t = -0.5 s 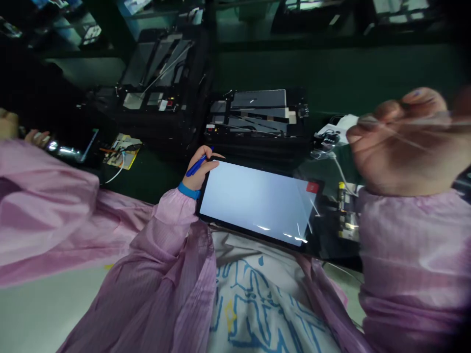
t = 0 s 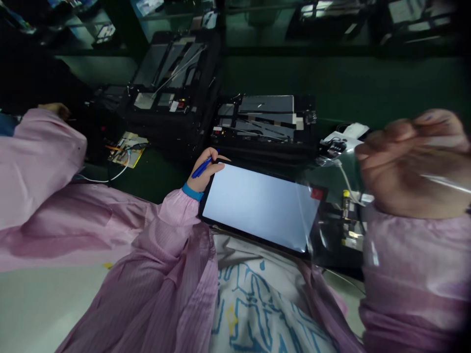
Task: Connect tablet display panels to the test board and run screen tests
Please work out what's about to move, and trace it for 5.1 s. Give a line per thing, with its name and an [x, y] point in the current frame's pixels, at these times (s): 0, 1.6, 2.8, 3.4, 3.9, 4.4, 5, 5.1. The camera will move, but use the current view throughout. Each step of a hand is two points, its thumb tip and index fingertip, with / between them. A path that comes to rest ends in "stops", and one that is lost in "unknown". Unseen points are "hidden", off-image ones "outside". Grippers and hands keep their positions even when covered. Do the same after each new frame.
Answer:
left hand: [225, 166]/[214, 162] [216, 151]/[213, 160] [220, 150]/[213, 160] [222, 150]/[214, 158] [221, 153]/[214, 159] [222, 154]/[214, 161] [224, 151]/[213, 155] [225, 151]/[212, 155]

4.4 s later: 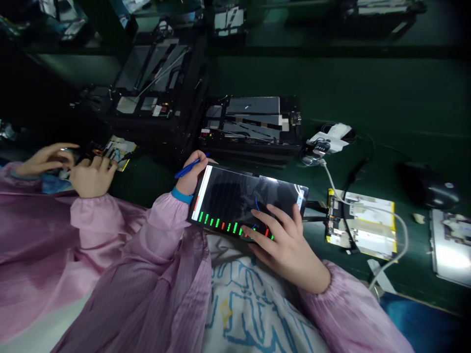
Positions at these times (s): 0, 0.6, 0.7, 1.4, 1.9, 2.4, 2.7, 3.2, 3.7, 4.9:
blue pen: [190, 167] [191, 162] [191, 162] [197, 161] [199, 159] [197, 161] [196, 162] [195, 167] [192, 168] [192, 163]
white USB cable: [383, 209] [332, 183] [329, 179] [423, 206] [428, 214] [420, 214] [415, 214] [412, 218] [399, 214] [417, 211]
left hand: [209, 158]/[203, 164] [211, 155]/[201, 159] [212, 154]/[201, 158] [218, 156]/[202, 156] [219, 155]/[202, 154] [219, 159]/[202, 155] [219, 159]/[201, 155] [215, 162]/[201, 159] [212, 162]/[198, 161] [213, 158]/[199, 156]
right hand: [252, 241]/[244, 230] [334, 171]/[334, 172] [325, 168]/[325, 170] [325, 212]/[317, 225] [318, 215]/[308, 224] [308, 213]/[301, 222] [306, 215]/[300, 222] [313, 227]/[303, 218] [309, 228]/[299, 218] [354, 216]/[338, 211]

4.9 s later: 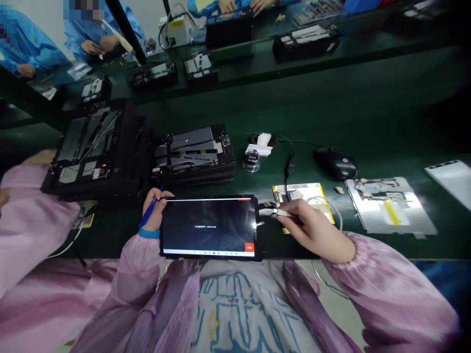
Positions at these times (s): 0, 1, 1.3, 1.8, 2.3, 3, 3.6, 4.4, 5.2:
black adapter cable: [287, 176] [287, 176] [287, 176] [284, 186] [264, 180] [264, 181] [266, 181] [263, 183] [271, 187]
right hand: [279, 217]/[274, 214] [273, 213]/[274, 220] [307, 190]/[316, 181] [290, 221]/[299, 227] [265, 216]/[269, 216] [264, 217]/[268, 216] [265, 216]/[269, 216] [262, 219]/[265, 219] [262, 232]/[260, 229]

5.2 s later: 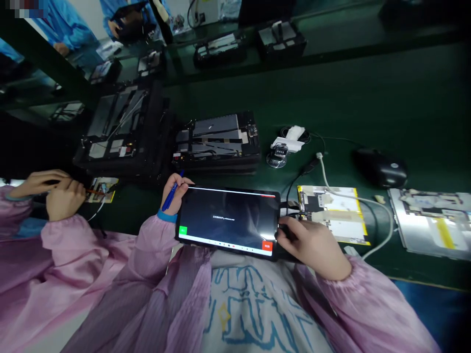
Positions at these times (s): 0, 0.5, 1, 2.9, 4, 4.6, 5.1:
black adapter cable: [293, 183] [316, 180] stops
right hand: [282, 228]/[279, 225] [286, 238]/[288, 213] [209, 264]/[195, 238] [291, 198]/[282, 186] [275, 195]/[275, 190] [274, 201]/[277, 192] [267, 246]/[279, 209]

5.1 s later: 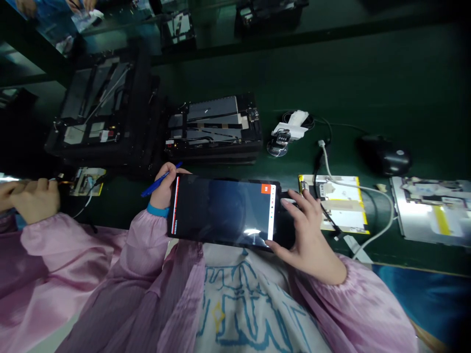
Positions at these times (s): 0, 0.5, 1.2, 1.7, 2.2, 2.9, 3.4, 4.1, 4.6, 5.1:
tablet display panel: [224, 211] [223, 210] [221, 208] [221, 209] [220, 209] [219, 208] [210, 205] [217, 218] [228, 215] [227, 214]
blue pen: [159, 181] [158, 181] [159, 179] [158, 180] [157, 180] [156, 179] [155, 175] [135, 206] [151, 242] [155, 247]
right hand: [266, 238]/[280, 201] [285, 227]/[303, 190] [314, 195]/[325, 176] [311, 204]/[301, 199] [308, 207]/[300, 198] [310, 201]/[311, 203] [313, 193]/[308, 192] [263, 229]/[280, 236] [292, 229]/[270, 212] [244, 219]/[242, 195]

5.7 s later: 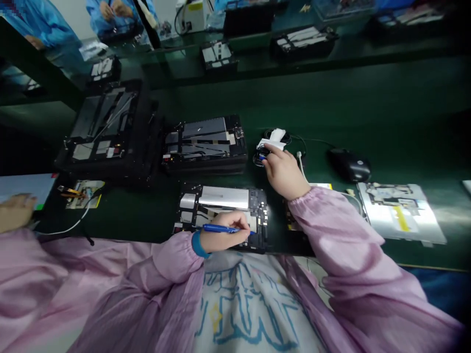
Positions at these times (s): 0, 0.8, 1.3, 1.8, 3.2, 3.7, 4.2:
tablet display panel: [221, 216] [221, 216] [216, 212] [225, 199] [205, 67] stops
tablet display panel: [203, 139] [203, 139] [203, 139] [203, 139] [187, 134] [211, 206] [205, 212]
blue pen: [227, 229] [217, 227] [160, 212] [160, 208] [159, 192] [150, 195] [160, 219]
left hand: [248, 234]/[245, 234] [238, 225]/[231, 227] [185, 200]/[184, 200] [147, 204]/[153, 203] [163, 180]/[171, 179] [164, 184]/[162, 189] [175, 199]/[168, 204]
right hand: [265, 160]/[262, 164] [255, 229]/[248, 230] [255, 215]/[263, 192] [278, 199]/[286, 167] [216, 108]/[227, 94] [255, 186]/[257, 166] [233, 213]/[233, 193]

